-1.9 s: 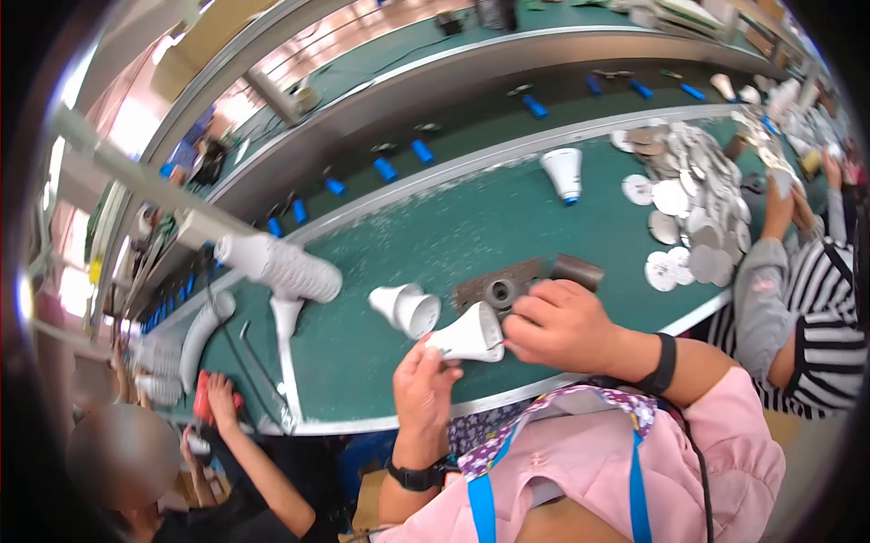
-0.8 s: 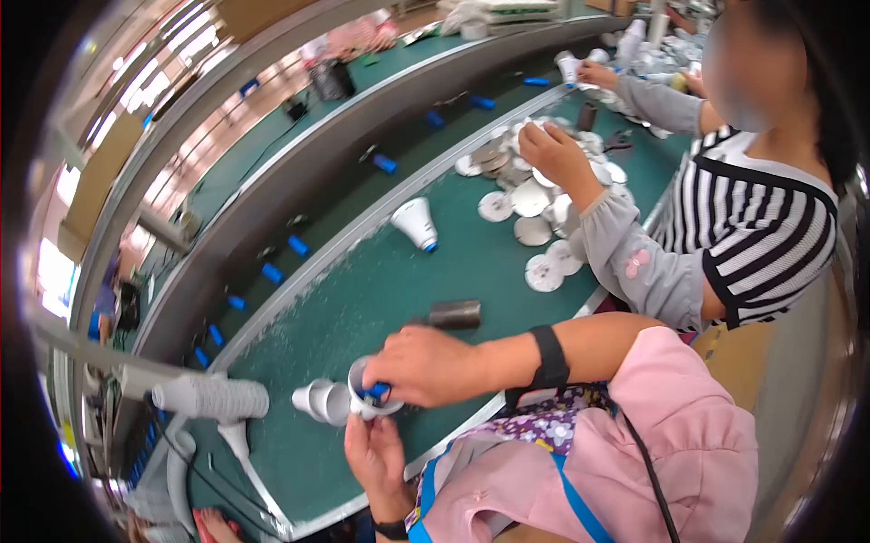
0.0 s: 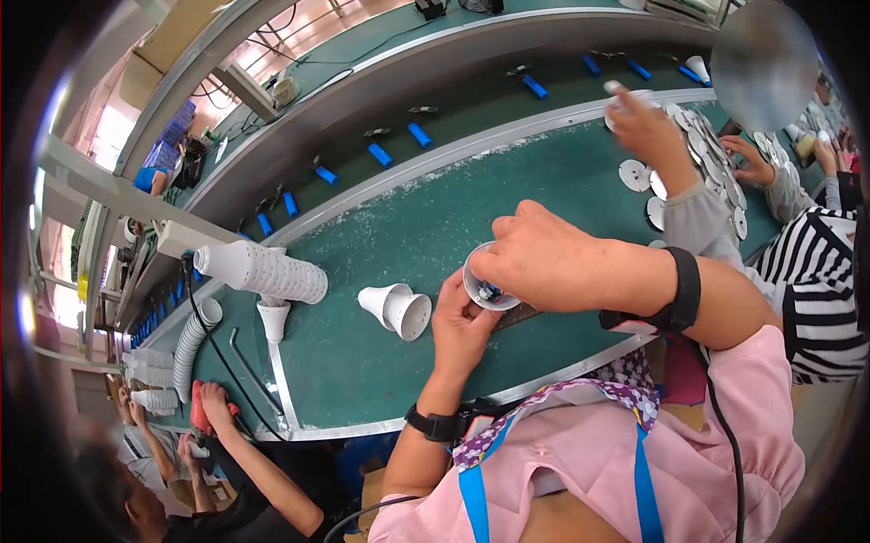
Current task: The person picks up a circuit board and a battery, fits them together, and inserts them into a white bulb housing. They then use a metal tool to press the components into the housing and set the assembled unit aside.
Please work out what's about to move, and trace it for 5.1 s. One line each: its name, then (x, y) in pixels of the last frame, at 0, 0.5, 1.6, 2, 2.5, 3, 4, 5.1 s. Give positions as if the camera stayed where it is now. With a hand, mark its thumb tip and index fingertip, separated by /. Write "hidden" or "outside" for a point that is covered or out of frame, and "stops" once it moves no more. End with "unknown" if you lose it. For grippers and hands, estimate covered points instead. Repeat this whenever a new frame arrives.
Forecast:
white bulb housing: (488, 278) (486, 284) (494, 282) (502, 282) (507, 275) (584, 155) stops
blue battery with circuit board: (488, 291) (490, 300) (503, 291) (502, 287) (505, 281) (574, 182) stops
dark metal cylinder tool: hidden hidden (503, 269) (502, 270) (527, 234) hidden hidden (561, 259)
blue battery with circuit board: (419, 134) (419, 134) (419, 134) (419, 134) (419, 134) (419, 134) (521, 150) (481, 348)
left hand: (503, 302)/(491, 272) (488, 300)/(482, 256) (487, 281)/(486, 252) (464, 281)/(484, 252) (458, 280)/(481, 257) (429, 173)/(422, 166) (494, 192)/(501, 176) (359, 325)/(352, 287)
right hand: (512, 284)/(501, 274) (508, 289)/(500, 277) (519, 274)/(483, 237) (515, 288)/(473, 256) (525, 259)/(502, 206) (518, 298)/(504, 220) (561, 178)/(540, 192) (496, 345)/(494, 345)

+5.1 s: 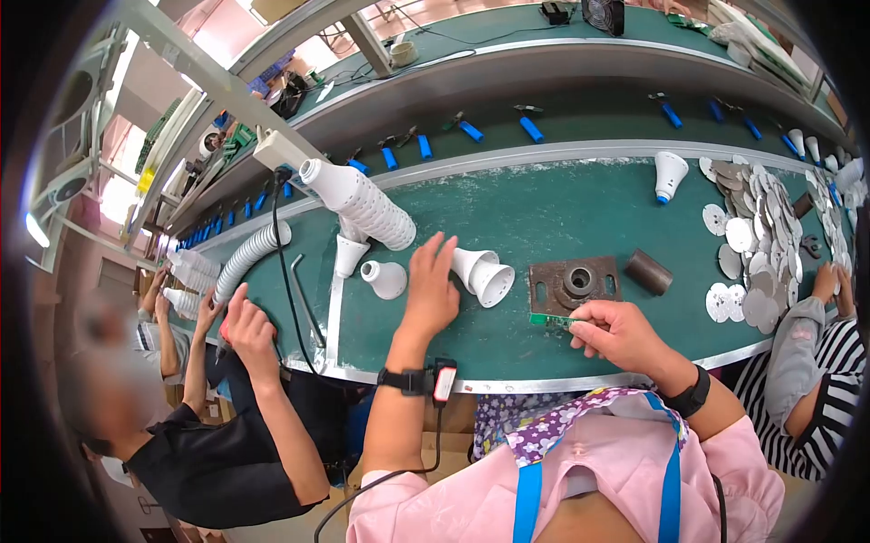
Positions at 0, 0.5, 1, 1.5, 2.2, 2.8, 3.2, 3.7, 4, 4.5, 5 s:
white bulb housing: (468, 265) (407, 303) (497, 337) (557, 352) (553, 356) (550, 341) (550, 329) (542, 304) (553, 303) (569, 264) (558, 269)
blue battery with circuit board: (565, 323) (550, 328) (561, 323) (608, 375) (598, 380) (597, 351) (595, 330) (592, 302) (576, 311) (579, 269) (562, 277)
left hand: (445, 279)/(451, 241) (424, 323)/(397, 306) (492, 363)/(469, 332) (540, 371)/(529, 337) (538, 377)/(527, 343) (519, 354)/(518, 331) (519, 338)/(523, 324) (511, 321)/(517, 310) (519, 316)/(530, 305) (565, 291)/(559, 256) (570, 294)/(565, 262)
right hand: (575, 327)/(571, 328) (564, 327)/(561, 331) (570, 322)/(568, 327) (570, 353)/(555, 351) (571, 349)/(552, 355) (567, 359)/(550, 342) (573, 360)/(560, 331) (588, 329)/(595, 317) (572, 320)/(580, 306) (590, 273)/(586, 261) (583, 276)/(581, 264)

